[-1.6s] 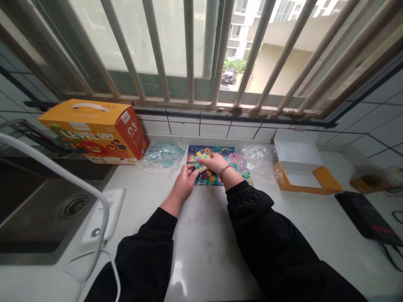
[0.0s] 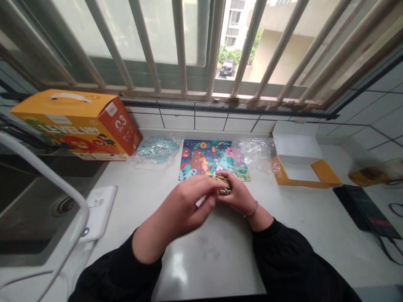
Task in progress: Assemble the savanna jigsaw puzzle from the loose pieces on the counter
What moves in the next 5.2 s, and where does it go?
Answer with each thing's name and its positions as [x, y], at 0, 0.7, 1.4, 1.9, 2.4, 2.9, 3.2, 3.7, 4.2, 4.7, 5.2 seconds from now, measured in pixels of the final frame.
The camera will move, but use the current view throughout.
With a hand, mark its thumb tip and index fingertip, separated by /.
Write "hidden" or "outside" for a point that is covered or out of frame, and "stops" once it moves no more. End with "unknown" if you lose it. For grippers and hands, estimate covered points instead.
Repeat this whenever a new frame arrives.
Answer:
stack of puzzle pieces: [222, 184] [212, 188] [212, 191] [212, 192] [212, 188] [212, 189] [212, 190] [212, 189] [213, 191] [213, 193] [212, 198]
light blue puzzle piece with orange edge: hidden hidden hidden hidden [212, 185] [213, 186] [213, 189] [211, 188] [199, 179] [200, 182] [202, 183]
right hand: [213, 197]/[216, 176] [208, 203]/[210, 178] [212, 204]/[212, 181] [213, 196]/[213, 183] [216, 189]/[216, 177] [214, 200]/[214, 175] [214, 200]/[213, 176] [213, 201]/[213, 175] [210, 206]/[211, 177] [211, 203]/[208, 182] [210, 209]/[208, 186]

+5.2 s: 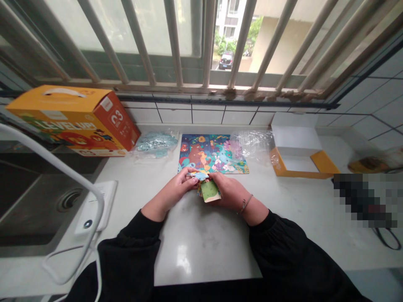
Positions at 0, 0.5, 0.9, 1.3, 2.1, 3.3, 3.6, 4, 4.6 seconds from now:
stack of puzzle pieces: [210, 190] [214, 182] [215, 156] [214, 158] [214, 157] [214, 157] [214, 157] [212, 156] [211, 163]
empty clear plastic bag: [254, 148] [254, 148] [254, 148] [254, 148] [254, 148] [298, 142] stops
light blue puzzle piece with orange edge: [200, 176] [191, 167] [199, 177] [201, 192] stops
left hand: [199, 179]/[199, 174] [192, 170]/[188, 164] [200, 188]/[196, 170] [203, 205]/[190, 194] [202, 191]/[188, 196] [202, 198]/[200, 183] [197, 201]/[197, 186] stops
right hand: [208, 201]/[206, 179] [212, 191]/[212, 171] [211, 165]/[217, 148] [211, 167]/[216, 149] [232, 152]/[236, 144] [286, 153]/[290, 145] [219, 165]/[224, 147] [207, 163]/[211, 144] [207, 168]/[207, 154]

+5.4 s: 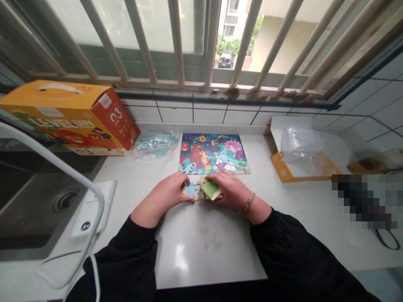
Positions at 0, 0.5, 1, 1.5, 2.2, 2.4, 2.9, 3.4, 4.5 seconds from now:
stack of puzzle pieces: [211, 190] [220, 199] [233, 188] [223, 194] [212, 194] [211, 192] [237, 189] [241, 189] [241, 189]
light blue puzzle piece with orange edge: [191, 190] [192, 191] hidden hidden hidden hidden [209, 185] stops
green puzzle piece with cream edge: hidden hidden hidden hidden hidden hidden [171, 185] [198, 197] [182, 199]
green and yellow puzzle piece: hidden [205, 194] [205, 195] [204, 195] [212, 196] [215, 197] [224, 199] stops
left hand: [194, 199]/[188, 187] [201, 206]/[200, 184] [206, 202]/[207, 192] [206, 202]/[208, 190] [212, 205]/[215, 181] [206, 203]/[208, 182] [179, 192]/[172, 176] [199, 204]/[199, 186] [184, 207]/[182, 189]
right hand: [213, 198]/[205, 180] [219, 207]/[215, 188] [224, 199]/[226, 179] [218, 212]/[217, 181] [210, 203]/[211, 178] [216, 202]/[213, 181] [233, 195]/[237, 175] [208, 220]/[203, 198] [197, 223]/[191, 206]

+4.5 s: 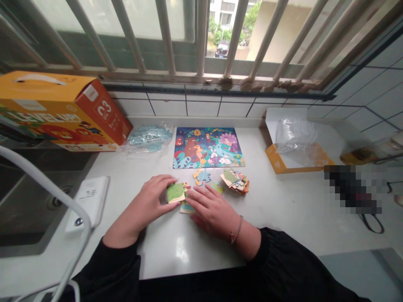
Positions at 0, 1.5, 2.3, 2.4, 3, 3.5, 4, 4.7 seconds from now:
stack of puzzle pieces: [235, 181] [235, 181] [235, 181] [235, 181] [235, 181] [229, 178] [222, 196] [249, 177]
green puzzle piece with cream edge: [176, 193] [140, 176] stops
red, yellow and green puzzle piece: hidden [182, 199] [180, 186] [174, 183] [165, 176] stops
blue puzzle piece with yellow spots: hidden [165, 180] [157, 186] [156, 187] [150, 192] stops
green, blue and white puzzle piece: [187, 207] [189, 211] [197, 198] [194, 201] [192, 196] [185, 188] [179, 181] [179, 181]
left hand: [178, 200]/[177, 183] [167, 185]/[166, 175] [178, 196]/[181, 190] [173, 193]/[175, 186] [192, 203]/[195, 200] [189, 194]/[195, 187] [215, 203]/[222, 185] [194, 200]/[208, 194]
right hand: [192, 215]/[186, 200] [191, 223]/[188, 210] [198, 206]/[198, 200] [197, 210]/[195, 204] [207, 199]/[201, 185] [224, 186]/[224, 170] [224, 201]/[217, 182] [242, 178]/[246, 167]

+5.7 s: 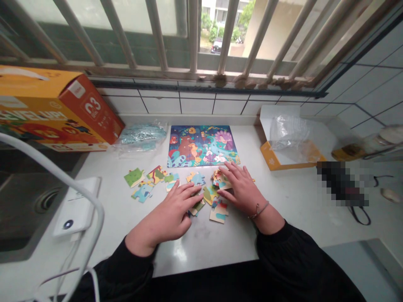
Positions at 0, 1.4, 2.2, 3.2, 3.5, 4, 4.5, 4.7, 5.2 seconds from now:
cream puzzle piece with green leaves: hidden [243, 181] [236, 175] [255, 160] stops
yellow puzzle piece with red and blue edge: hidden hidden hidden hidden hidden [220, 194] [211, 191] [204, 205] [154, 218]
orange and red patterned puzzle piece: hidden hidden hidden hidden hidden hidden [239, 203] [251, 207] [254, 208]
left hand: [183, 216]/[207, 199] [188, 208]/[203, 198] [223, 189]/[227, 173] [231, 216]/[241, 208] [227, 206]/[232, 190] [217, 208]/[220, 188] [207, 205]/[208, 188] [200, 218]/[200, 198] [154, 223]/[156, 211]
right hand: [218, 190]/[218, 169] [254, 192]/[258, 173] [235, 179]/[232, 173] [242, 181]/[233, 180] [244, 180]/[238, 174] [234, 193]/[225, 187] [244, 217]/[239, 210] [252, 217]/[247, 212] [233, 228]/[226, 219]

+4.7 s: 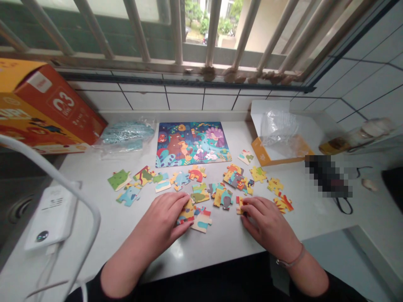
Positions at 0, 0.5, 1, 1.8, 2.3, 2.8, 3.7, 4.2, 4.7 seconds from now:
yellow puzzle piece with red and blue edge: [188, 211] [136, 226] [122, 228] stops
green and cream crocodile puzzle piece: [182, 205] [182, 205] [185, 207] [162, 209] [173, 215] [158, 205] stops
blue and cream puzzle piece: hidden hidden hidden [171, 212] [178, 224] [172, 213] stops
green and teal puzzle piece: hidden [225, 197] [223, 197] [220, 201] [223, 203] [220, 215] [222, 208] stops
left hand: [190, 219]/[190, 199] [143, 228]/[144, 214] [186, 221]/[195, 211] [160, 229]/[177, 219] [171, 236]/[182, 226] [171, 227]/[171, 206] [191, 240]/[200, 225] stops
right hand: [243, 214]/[239, 209] [225, 227]/[218, 219] [223, 217]/[223, 209] [223, 214]/[222, 205] [224, 226]/[218, 219] [229, 248]/[220, 241] [220, 190]/[217, 183] [228, 186]/[225, 179] [234, 198]/[230, 192]

